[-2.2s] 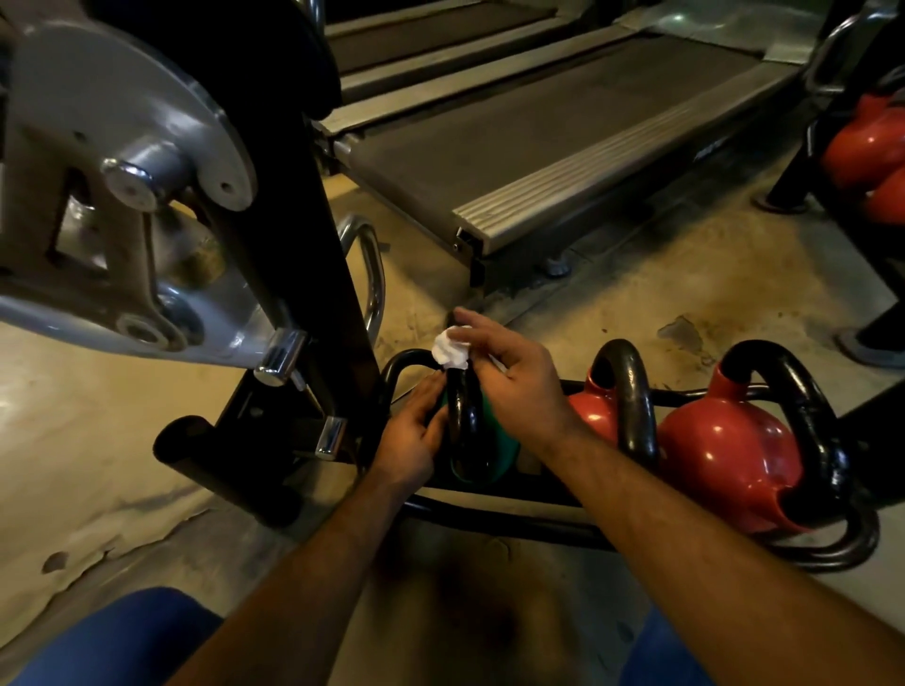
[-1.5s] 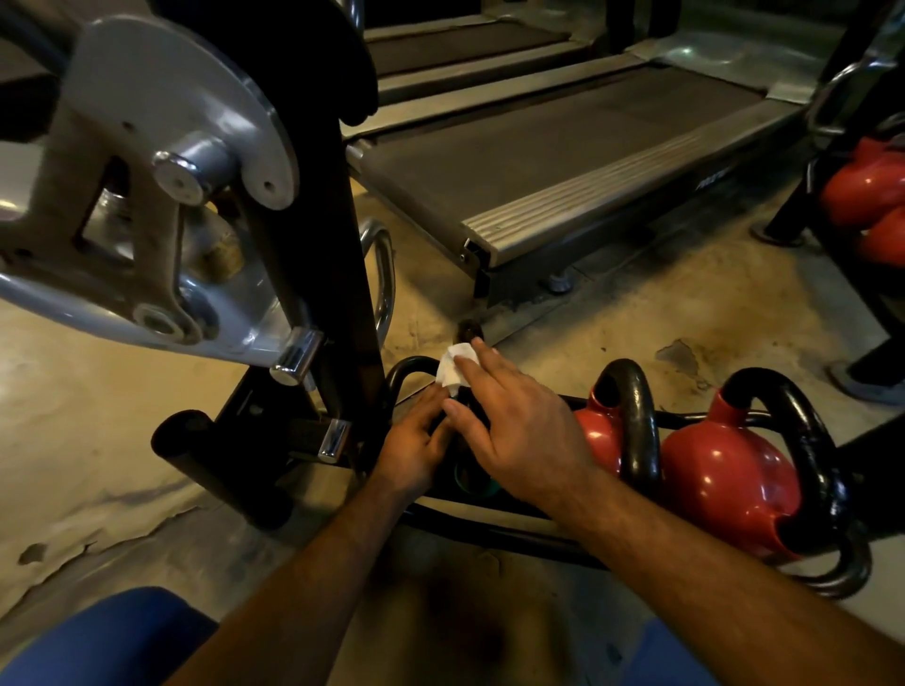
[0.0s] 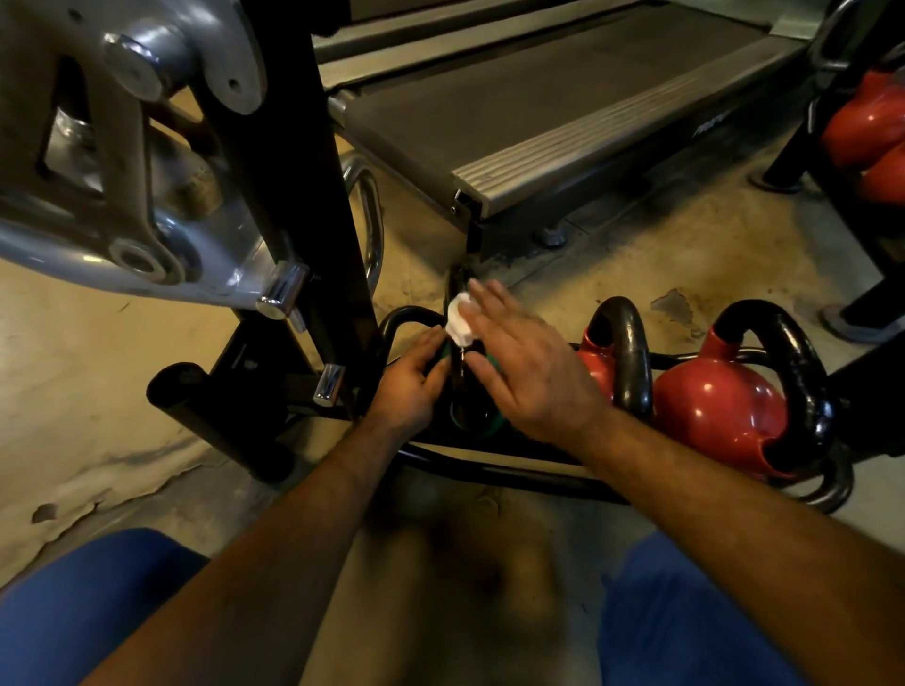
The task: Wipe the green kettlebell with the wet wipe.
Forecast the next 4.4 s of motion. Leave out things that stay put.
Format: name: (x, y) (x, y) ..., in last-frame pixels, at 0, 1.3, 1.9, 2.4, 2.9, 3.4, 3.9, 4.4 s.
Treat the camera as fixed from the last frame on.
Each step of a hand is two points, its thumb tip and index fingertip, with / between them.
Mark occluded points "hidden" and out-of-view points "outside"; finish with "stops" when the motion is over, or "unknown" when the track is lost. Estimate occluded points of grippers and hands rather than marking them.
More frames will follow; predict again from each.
white wet wipe: (461, 320) (449, 391) (448, 372) (447, 355) (448, 305) (445, 300) (475, 263) hidden
left hand: (455, 360)/(450, 336) (460, 351)/(453, 342) (455, 355)/(458, 342) (450, 369)/(450, 346) (452, 350)/(454, 338) (453, 353)/(465, 345) (456, 357)/(470, 339) (453, 361)/(459, 344)
right hand: (468, 355)/(466, 300) (482, 423)/(447, 386) (489, 438)/(448, 409) (445, 406)/(441, 332) (438, 336)/(446, 291) (418, 336)/(443, 282) (464, 278)/(477, 251) (488, 256)/(470, 258)

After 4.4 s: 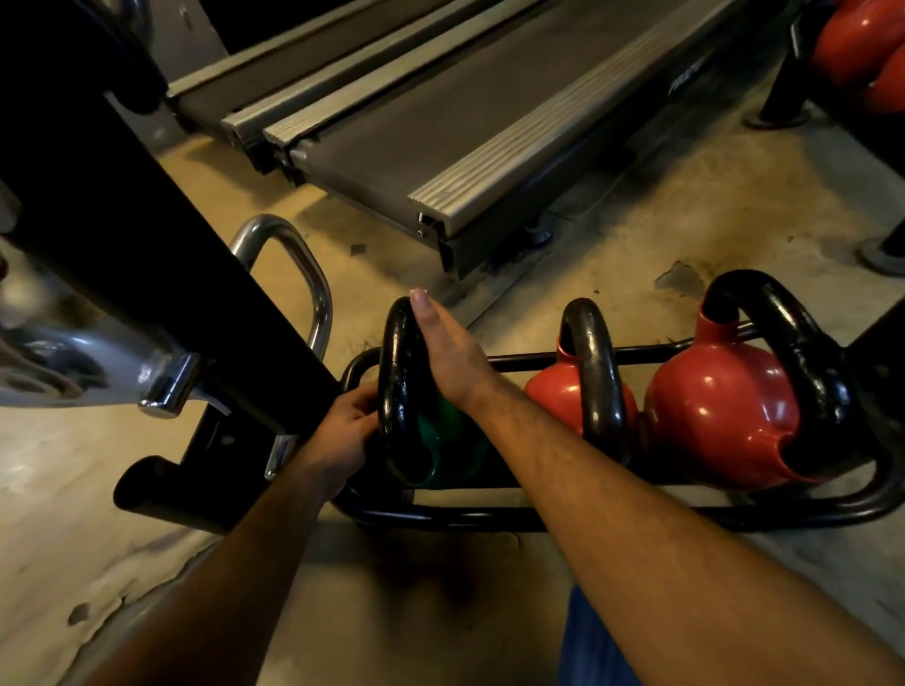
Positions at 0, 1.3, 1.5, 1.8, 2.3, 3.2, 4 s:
white wet wipe: hidden (395, 297) (386, 312) (389, 318) hidden hidden (359, 325)
left hand: (409, 406)/(416, 385) (412, 402)/(419, 378) (412, 398)/(414, 371) (412, 402)/(409, 368) (409, 398)/(404, 363) (403, 392)/(399, 362) (416, 391)/(412, 362)
right hand: (408, 292)/(409, 292) (379, 267)/(389, 310) (376, 287)/(385, 314) (399, 311)/(388, 307) (353, 354)/(396, 344) (373, 362)/(403, 339) (382, 390)/(381, 381)

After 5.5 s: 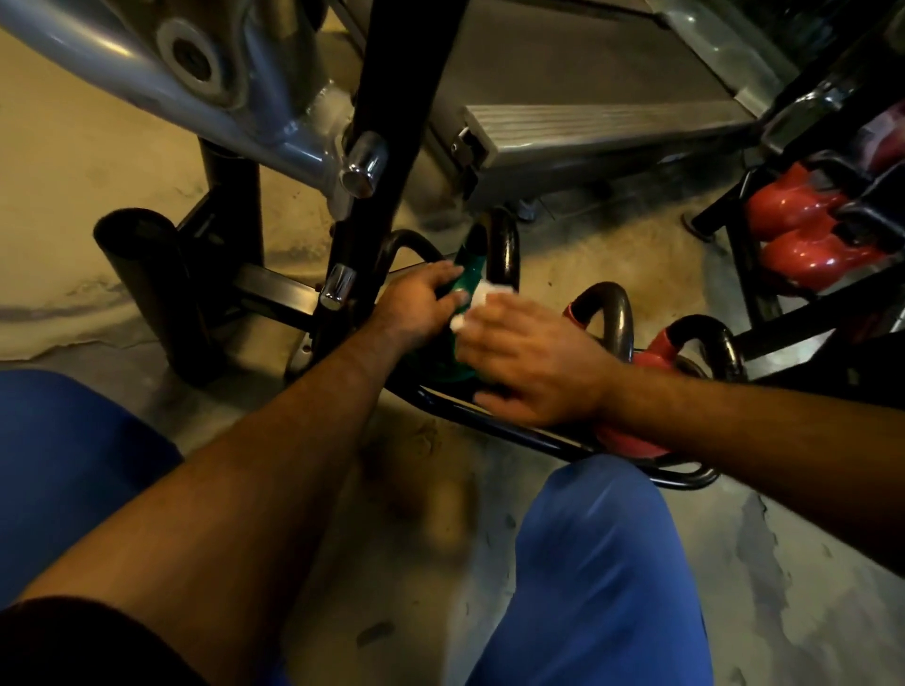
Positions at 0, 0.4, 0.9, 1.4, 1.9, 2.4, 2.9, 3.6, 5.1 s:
white wet wipe: (478, 301) (474, 322) (480, 300) (506, 291) (528, 296) (523, 324) (521, 335) (513, 253) (520, 342)
left hand: (463, 300)/(458, 274) (468, 298)/(457, 273) (472, 306)/(458, 280) (466, 297)/(460, 273) (462, 295)/(457, 271) (466, 296)/(458, 274) (461, 296)/(456, 273) (459, 295)/(456, 274) (443, 339)/(436, 303)
right hand: (475, 384)/(465, 345) (486, 385)/(468, 320) (472, 375)/(462, 321) (507, 320)/(515, 276) (564, 248)/(491, 273) (568, 278)/(489, 278) (541, 290)/(498, 278) (603, 167)/(504, 228) (534, 343)/(540, 318)

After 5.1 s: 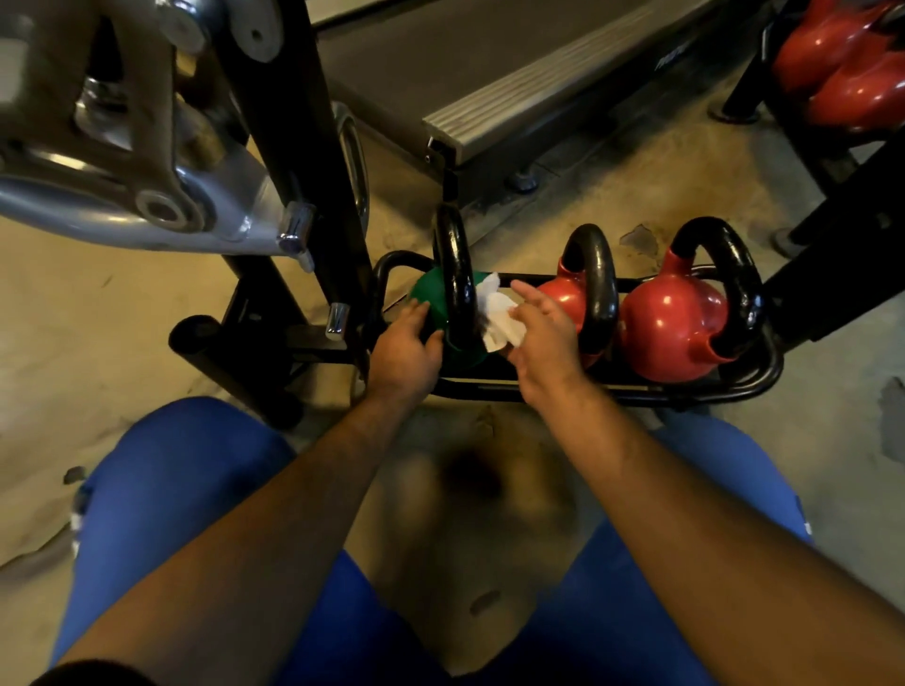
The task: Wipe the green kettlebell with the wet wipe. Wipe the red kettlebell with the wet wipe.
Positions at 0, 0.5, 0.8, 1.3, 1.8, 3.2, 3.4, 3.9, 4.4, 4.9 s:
white wet wipe: (498, 313) (585, 312) (632, 257) (582, 242) (576, 278) (589, 316) (586, 303) (578, 321) (576, 318) (580, 291)
left hand: (438, 332)/(426, 304) (518, 368)/(513, 359) (563, 308)/(563, 299) (574, 303)/(561, 288) (574, 302)/(560, 288) (564, 303)/(553, 279) stops
right hand: (510, 309)/(508, 284) (590, 309)/(592, 292) (661, 275)/(651, 242) (584, 278)/(584, 238) (583, 327)/(566, 282) (591, 367)/(560, 343) (594, 355)/(567, 333) (593, 343)/(569, 322) (593, 358)/(580, 343) (587, 302)/(581, 290)

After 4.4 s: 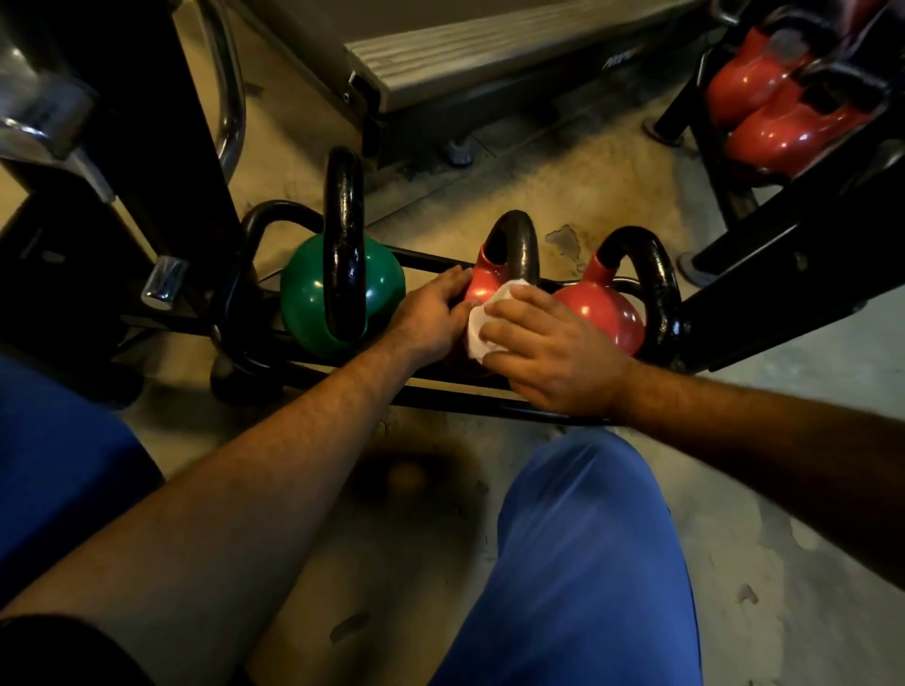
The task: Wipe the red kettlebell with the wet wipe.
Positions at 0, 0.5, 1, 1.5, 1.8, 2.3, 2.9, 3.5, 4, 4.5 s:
white wet wipe: (488, 320) (497, 290) (500, 267) (495, 250) (491, 240) (494, 230) (499, 227) (505, 222) (514, 216) (516, 212)
left hand: (480, 296)/(470, 263) (480, 295)/(472, 263) (481, 293)/(476, 264) (479, 293)/(472, 261) (479, 295)/(472, 260) (479, 296)/(473, 259) (479, 295)/(471, 262) (478, 298)/(471, 263) (501, 300)/(498, 277) (502, 300)/(498, 286)
right hand: (501, 369)/(489, 350) (503, 304)/(498, 288) (504, 275)/(492, 266) (500, 235)/(482, 234) (502, 218)/(480, 236) (507, 202)/(486, 225) (510, 208)/(488, 220) (519, 209)/(497, 203) (522, 240)/(505, 222) (526, 226)/(517, 209)

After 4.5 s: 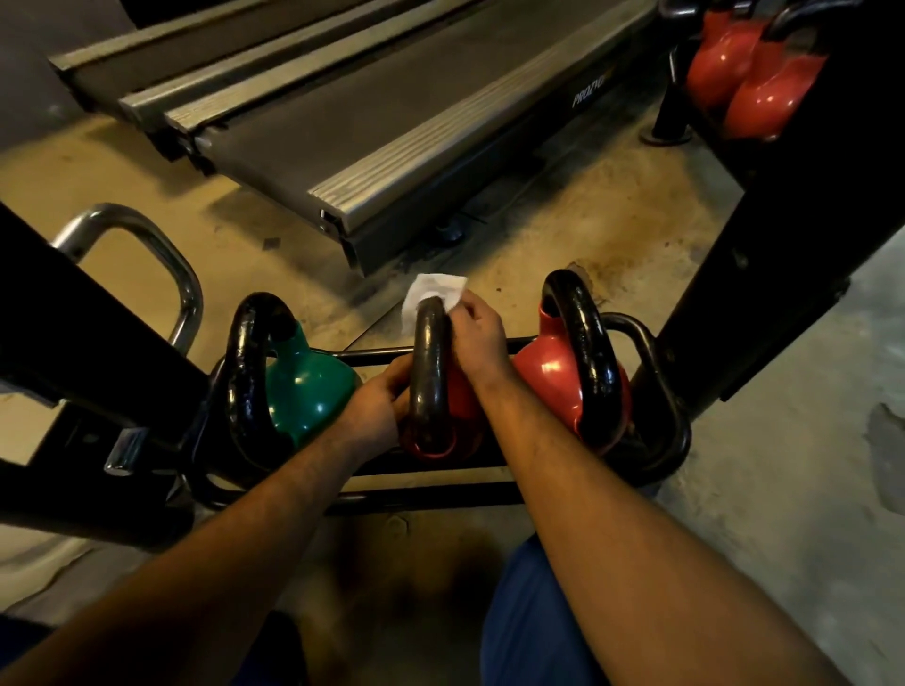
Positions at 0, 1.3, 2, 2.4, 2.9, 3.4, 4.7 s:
white wet wipe: (433, 294) (425, 316) (425, 387) (447, 430) (483, 439) (480, 383) (462, 392)
left hand: (437, 384)/(438, 368) (430, 392)/(435, 379) (414, 392)/(426, 375) (436, 391)/(435, 376) (407, 372)/(412, 354) (472, 351)/(476, 345) (386, 358)/(407, 356)
right hand: (446, 303)/(433, 291) (440, 347)/(422, 313) (429, 457)/(420, 395) (467, 479)/(444, 442) (506, 431)/(492, 419) (492, 374)/(495, 345) (455, 384)/(454, 373)

